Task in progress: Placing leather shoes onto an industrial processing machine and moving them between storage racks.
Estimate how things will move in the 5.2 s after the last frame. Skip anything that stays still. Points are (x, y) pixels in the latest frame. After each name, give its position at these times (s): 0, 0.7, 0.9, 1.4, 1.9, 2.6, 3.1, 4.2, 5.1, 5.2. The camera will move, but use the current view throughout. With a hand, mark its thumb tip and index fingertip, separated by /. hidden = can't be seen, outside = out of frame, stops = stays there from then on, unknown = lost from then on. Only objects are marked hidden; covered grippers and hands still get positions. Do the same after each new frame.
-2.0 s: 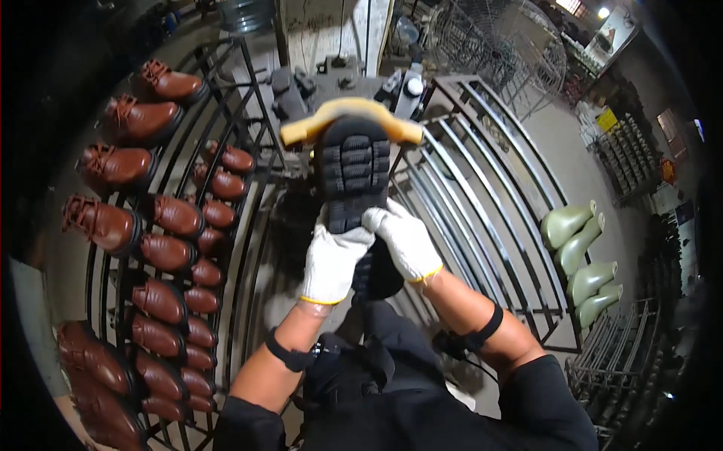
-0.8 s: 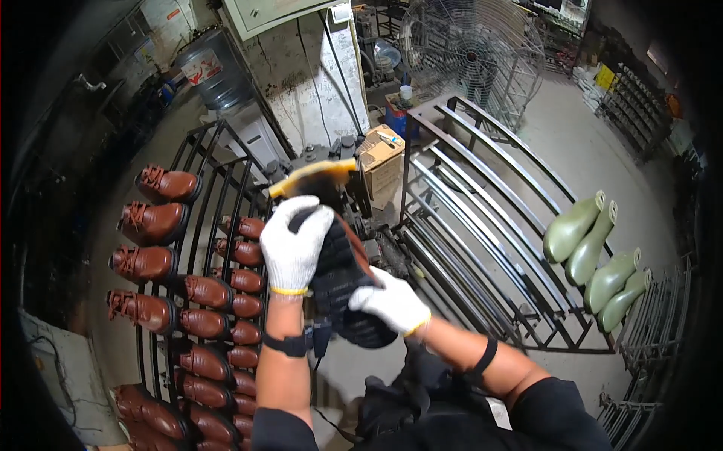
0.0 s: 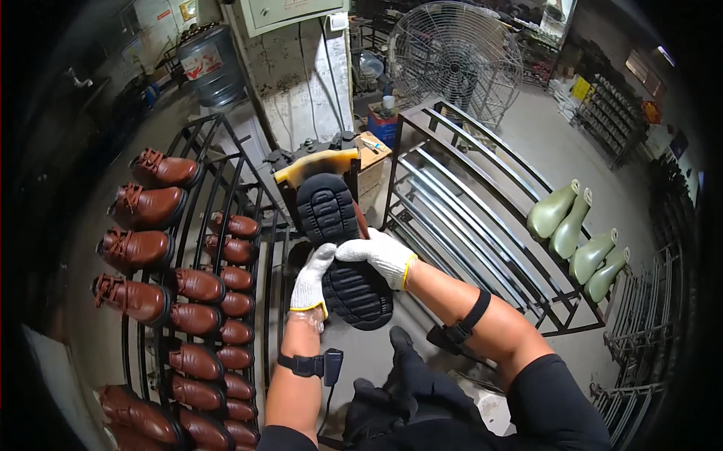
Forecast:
brown leather shoe: (342, 250) (344, 251) (329, 252) (356, 281) (325, 383) (303, 390) (299, 378) (267, 400) (127, 345) (127, 345)
left hand: (328, 250)/(335, 243) (300, 201)/(295, 195) (282, 207)/(282, 199) (339, 278)/(322, 263) (348, 395)/(331, 367) (333, 393)/(322, 385) (317, 387)/(310, 380) (246, 399)/(245, 390) (123, 389)/(100, 403) (125, 402)/(103, 421)
right hand: (340, 247)/(336, 243) (327, 215)/(334, 179) (306, 220)/(314, 193) (358, 287)/(361, 245) (373, 417)/(374, 351) (353, 403)/(323, 343) (333, 394)/(308, 348) (294, 410)/(268, 368) (364, 318)/(361, 316) (370, 305)/(368, 304)

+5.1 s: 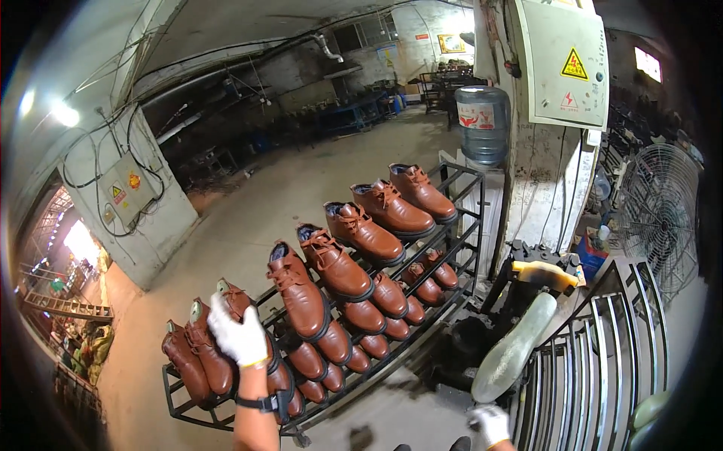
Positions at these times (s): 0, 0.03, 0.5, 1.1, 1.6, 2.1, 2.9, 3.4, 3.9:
brown leather shoe: (243, 313) (243, 313) (225, 344) (427, 369) (543, 395) (551, 370) (547, 342) (542, 347) (538, 343)
pale green shoe last: (514, 347) (514, 347) (529, 357) (553, 410) (652, 375) (652, 366) stops
left hand: (248, 309)/(214, 296) (239, 316)/(200, 305) (219, 337)/(237, 330) (507, 394)/(531, 380) (544, 409)/(554, 398) (514, 414)/(513, 409) (504, 359)/(506, 339) (479, 393)/(472, 393) (524, 354)/(514, 344)
right hand: (478, 410)/(476, 408) (491, 404)/(490, 403) (524, 327)/(554, 283) (555, 409)/(555, 395) (637, 384)/(636, 380) (558, 359)/(598, 325) (537, 325)/(566, 275) (535, 327)/(567, 275) (541, 335)/(551, 317)

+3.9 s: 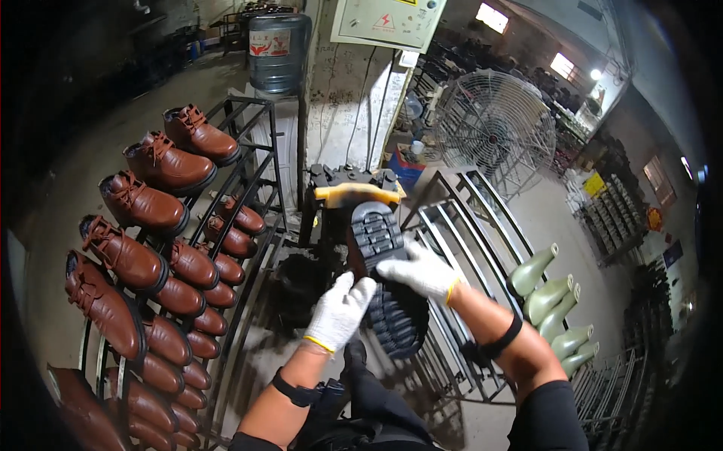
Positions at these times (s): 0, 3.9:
brown leather shoe: (386, 280) (90, 346)
brown leather shoe: (85, 412) (153, 377)
left hand: (373, 290)/(358, 280) (214, 365)/(218, 348)
right hand: (386, 267)/(391, 246) (419, 311)/(408, 298)

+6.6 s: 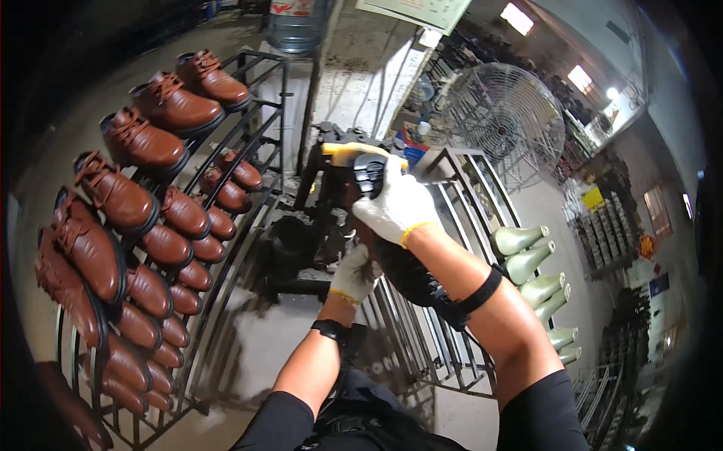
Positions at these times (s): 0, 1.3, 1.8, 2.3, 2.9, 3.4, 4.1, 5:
brown leather shoe: (398, 242) (403, 239) (365, 243) (359, 255) (368, 238) (372, 254) (289, 363) (68, 331)
left hand: (372, 247)/(378, 240) (342, 292)/(330, 274) (349, 233)/(354, 226) (346, 272)/(347, 254) (356, 269)/(370, 259) (407, 201)/(400, 183) (263, 373)/(253, 327) (48, 322)/(37, 323)
right hand: (374, 199)/(407, 166) (375, 198)/(409, 169) (372, 233)/(370, 236) (374, 259)/(371, 255) (379, 267)/(375, 260) (371, 272)/(371, 252) (316, 402)/(320, 324) (309, 215)/(318, 209)

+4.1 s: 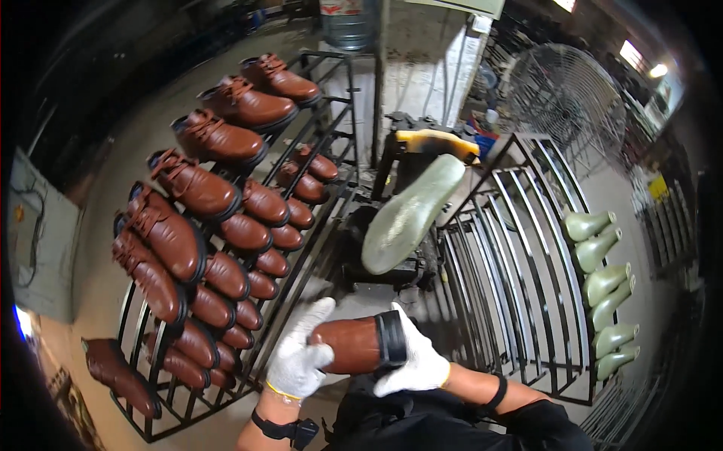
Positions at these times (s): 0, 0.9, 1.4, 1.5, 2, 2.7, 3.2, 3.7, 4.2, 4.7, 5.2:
brown leather shoe: (357, 344) (129, 317) (122, 316) stops
brown leather shoe: (122, 378) (122, 378) (122, 378) (122, 378) (121, 380) (119, 382) (303, 323) (447, 271) (479, 250) (480, 234) (471, 209)
pale green shoe last: (411, 214) (401, 222) (476, 182) (499, 195) (568, 189) stops
left hand: (330, 351)/(324, 308) (109, 309)/(95, 310) (413, 288)/(409, 272) (452, 280)/(454, 267) (463, 285)/(454, 258) (116, 375)/(107, 383) (313, 378)/(296, 351) (367, 303)/(379, 298) (396, 346)/(391, 346) (369, 301)/(362, 294) (387, 284)/(381, 274)
right hand: (380, 383)/(390, 306) (379, 199)/(388, 193) (466, 194)/(474, 165) (499, 199)/(499, 170) (570, 176)/(583, 187) (352, 244)/(346, 229) (321, 298)/(313, 275) (469, 261)/(468, 235) (493, 232)/(499, 203) (485, 213)/(503, 182) (452, 189)/(473, 147)

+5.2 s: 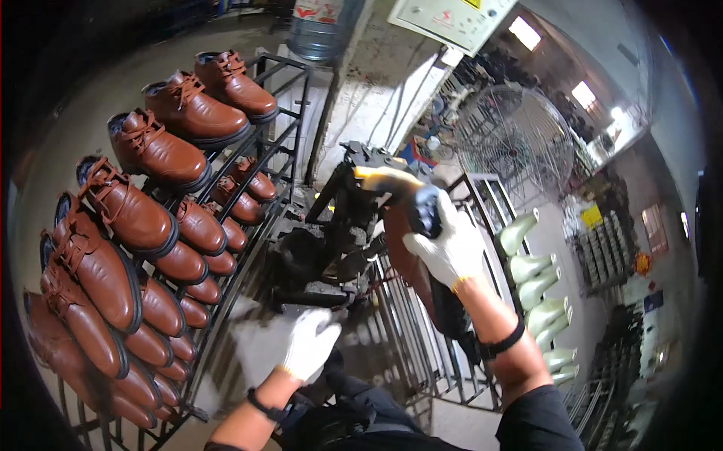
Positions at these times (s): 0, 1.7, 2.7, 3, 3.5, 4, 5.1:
brown leather shoe: (429, 262) (407, 272) (320, 395) (252, 403) hidden hidden hidden
pale green shoe last: hidden hidden (397, 269) (397, 269) (397, 269) (367, 269) (509, 211)
left hand: (336, 327)/(328, 316) (402, 324)/(367, 289) (304, 391)/(293, 376) (242, 414)/(224, 408) unknown
right hand: (412, 240)/(437, 199) (419, 297)/(413, 292) (348, 382)/(336, 355) (270, 416)/(251, 345) (228, 409)/(225, 382) (374, 240)/(383, 231) (413, 332)/(411, 325)

